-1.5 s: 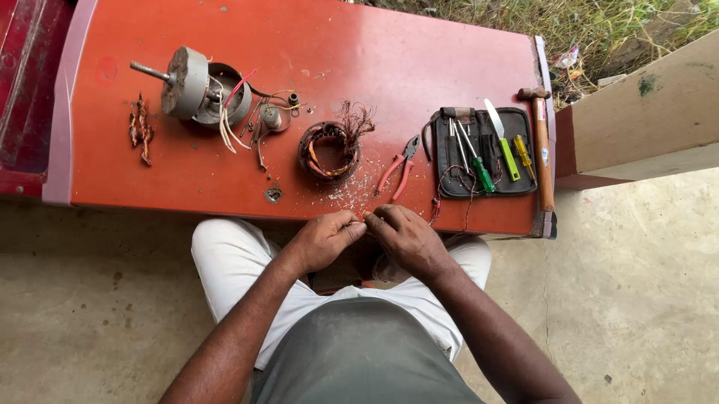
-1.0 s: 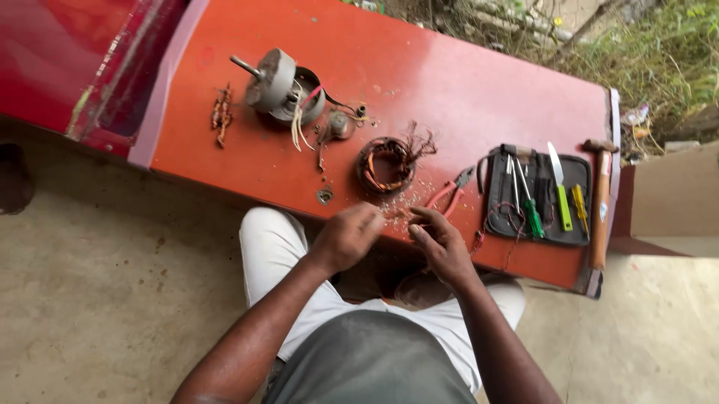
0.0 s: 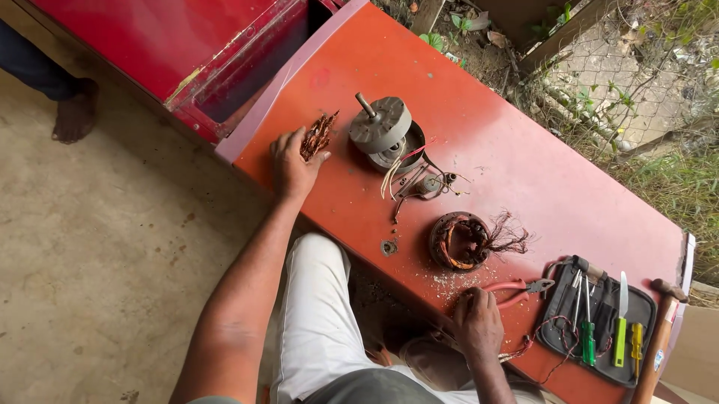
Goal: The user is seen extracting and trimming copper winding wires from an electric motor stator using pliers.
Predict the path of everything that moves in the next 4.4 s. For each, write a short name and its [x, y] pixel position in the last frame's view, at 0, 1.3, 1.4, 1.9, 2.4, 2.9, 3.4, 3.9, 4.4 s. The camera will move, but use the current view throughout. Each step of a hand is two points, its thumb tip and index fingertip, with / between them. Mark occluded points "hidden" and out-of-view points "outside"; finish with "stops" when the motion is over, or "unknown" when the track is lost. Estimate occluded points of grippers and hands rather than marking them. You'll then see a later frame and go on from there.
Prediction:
ring-shaped motor stator with copper windings: [458, 241] [447, 238] [448, 237] [450, 232] [451, 234] [442, 234] [467, 250] [460, 248] [432, 226]
frayed dark copper wire bundle: [502, 238] [498, 241] [502, 245] [516, 248] [475, 253] [475, 256] [472, 265] [482, 282] [504, 304]
left hand: [326, 155]/[302, 129] [432, 248]/[427, 213] [432, 247]/[427, 211] [443, 264]/[439, 254] [445, 262]/[435, 253] [434, 238]/[417, 211] [479, 231]/[459, 209] [481, 221]/[474, 216] [438, 193]/[426, 208]
right hand: [462, 297]/[470, 292] [470, 238]/[469, 231] [476, 241]/[472, 237] [501, 249]/[537, 230] [466, 251]/[468, 261] [462, 251]/[456, 257] [454, 263]/[446, 261] [468, 276]/[461, 289] [484, 306]/[474, 317]

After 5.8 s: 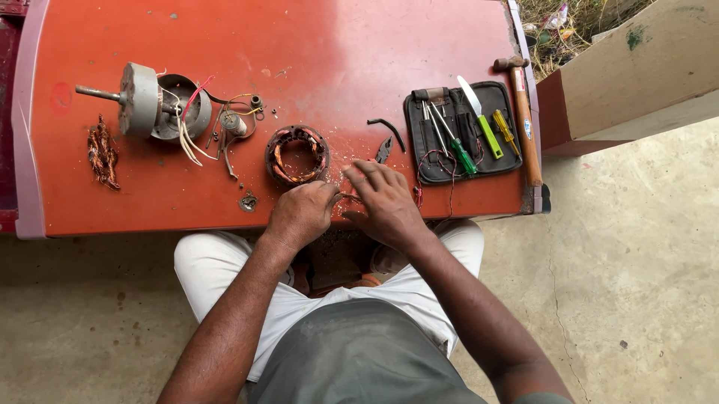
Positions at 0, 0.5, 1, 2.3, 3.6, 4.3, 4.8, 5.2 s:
grey motor housing with shaft and leads: [161, 104] [161, 104] [161, 104] [161, 104] [161, 104] [161, 104] [185, 94] [189, 96]
frayed dark copper wire bundle: [344, 196] [343, 202] [338, 211] [347, 210] [347, 214] [242, 205] [134, 150] [142, 152]
left hand: [337, 196]/[334, 196] [342, 203]/[339, 199] [351, 216]/[344, 180] [344, 199]/[349, 203] [341, 223]/[339, 210] [252, 215]/[257, 203] [152, 162]/[144, 160] [157, 160]/[145, 154]
right hand: [343, 210]/[352, 166] [347, 208]/[351, 200] [350, 193]/[344, 193] [352, 214]/[347, 209] [363, 206]/[351, 219] [276, 217]/[249, 161] [191, 133]/[170, 124] [194, 124]/[171, 122]

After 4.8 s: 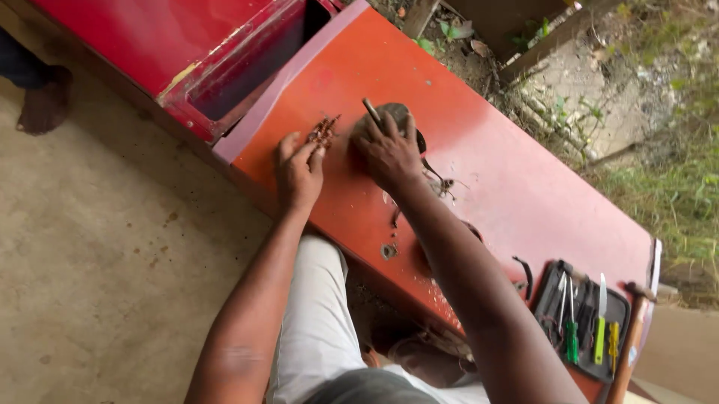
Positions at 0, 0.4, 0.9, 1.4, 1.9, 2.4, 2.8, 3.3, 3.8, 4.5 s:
ring-shaped motor stator with copper windings: [427, 254] [427, 254] [427, 254] [427, 254] [427, 254] [458, 231] [460, 238] [458, 240] [457, 248] [451, 246]
grey motor housing with shaft and leads: [391, 128] [393, 133] [397, 137] [393, 141] [406, 126] stops
left hand: [321, 154]/[315, 147] [321, 152]/[317, 141] [330, 158]/[317, 137] [331, 157]/[319, 135] [394, 196]/[394, 183] [445, 233]/[442, 204] [444, 235]/[442, 207] [452, 236]/[446, 214] [454, 237]/[450, 219] [453, 227]/[440, 210]
right hand: [369, 157]/[360, 138] [383, 155]/[366, 140] [387, 164]/[368, 148] [381, 194]/[368, 160] [488, 252]/[497, 240] [466, 259]/[471, 244] [466, 254]/[471, 256] [463, 257]/[470, 257] [466, 259]/[487, 258] [481, 248]/[480, 242]

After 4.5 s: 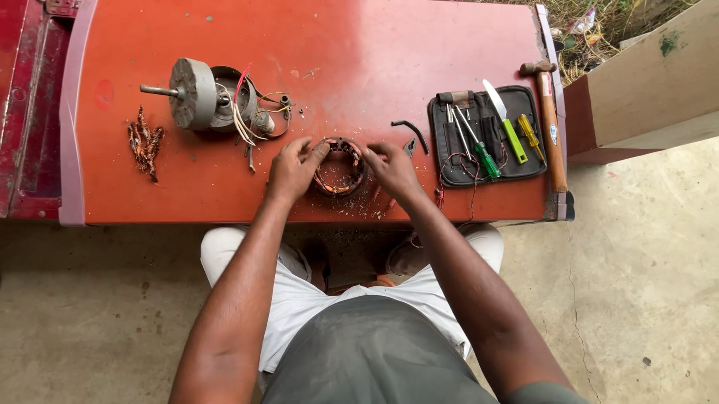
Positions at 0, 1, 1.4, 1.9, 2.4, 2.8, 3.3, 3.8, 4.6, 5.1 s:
left hand: [324, 150]/[311, 143] [355, 143]/[321, 133] [348, 135]/[315, 132] [346, 137]/[312, 137] [346, 138]/[312, 139] [347, 138]/[315, 136] [350, 140]/[316, 137] [357, 150]/[325, 141] [357, 156]/[326, 148] [353, 143]/[325, 131]
right hand: [364, 150]/[369, 145] [347, 170]/[350, 184] [347, 168]/[349, 186] [344, 171]/[350, 181] [346, 169]/[349, 174] [346, 162]/[350, 171] [346, 174]/[352, 182] [349, 183]/[350, 191] [349, 186]/[360, 196] [368, 199]/[371, 214]

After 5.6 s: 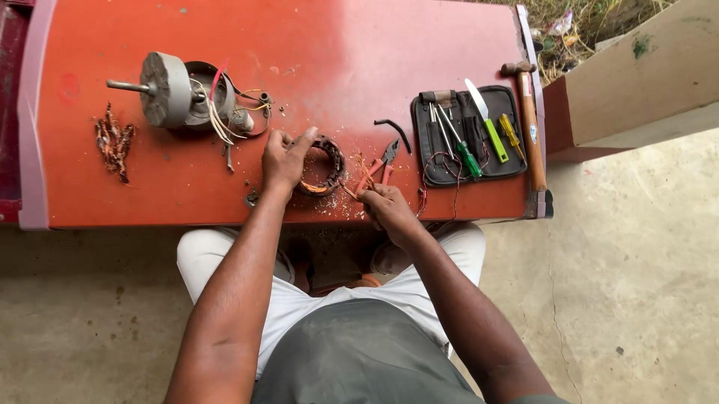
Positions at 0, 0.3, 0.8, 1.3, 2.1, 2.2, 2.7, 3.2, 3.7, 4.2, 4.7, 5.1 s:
ring-shaped motor stator with copper windings: [318, 165] [312, 168] [300, 169] stops
bright copper wire bundle: [361, 186] [354, 184] [347, 202] [339, 215] [337, 221] [336, 223] [333, 214] [324, 207] [333, 217] [336, 218] [336, 221] [354, 225]
left hand: [312, 132]/[290, 146] [296, 138]/[275, 145] [336, 201]/[340, 203] [337, 215]/[336, 219] [332, 208]/[337, 207] [331, 213]/[330, 202] [317, 204]/[319, 198] [327, 209]/[324, 186] [323, 219]/[331, 208] [326, 220]/[333, 213] [327, 227]/[335, 219] [350, 230]/[359, 224]
right hand: [361, 191]/[366, 203] [355, 191]/[358, 203] [344, 204]/[345, 205] [349, 197]/[349, 201] [340, 207]/[341, 209] [338, 211]/[337, 207] [349, 200]/[341, 184] [347, 225]/[335, 202] [355, 230]/[341, 208] [343, 222]/[340, 233] [337, 241]/[339, 214] [371, 244]/[358, 214]

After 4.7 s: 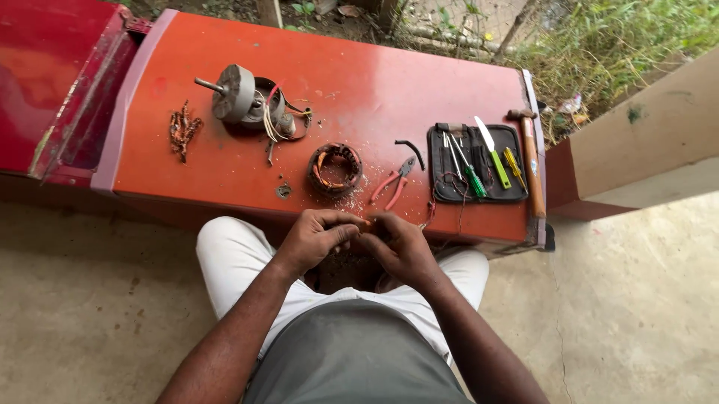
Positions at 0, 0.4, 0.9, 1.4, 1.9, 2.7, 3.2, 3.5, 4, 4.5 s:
bright copper wire bundle: [364, 224] [379, 231] [376, 237] [375, 246] [372, 253] [370, 249] [368, 239] [367, 234] [368, 249] [364, 236]
left hand: [355, 229]/[362, 225] [375, 236]/[382, 233] [369, 246]/[379, 240] [363, 247]/[374, 237] [358, 251]/[371, 242] [362, 255]/[371, 248] [362, 235]/[365, 231] [356, 234]/[363, 234] [362, 253]/[359, 246] [357, 234]/[355, 226]
right hand: [364, 239]/[368, 217] [392, 250]/[385, 219] [385, 245]/[378, 226] [388, 247]/[381, 262] [379, 264]/[382, 251] [384, 259]/[379, 235] [374, 244]/[365, 262] [377, 253]/[380, 232] [378, 263]/[382, 245] [380, 234]/[372, 256]

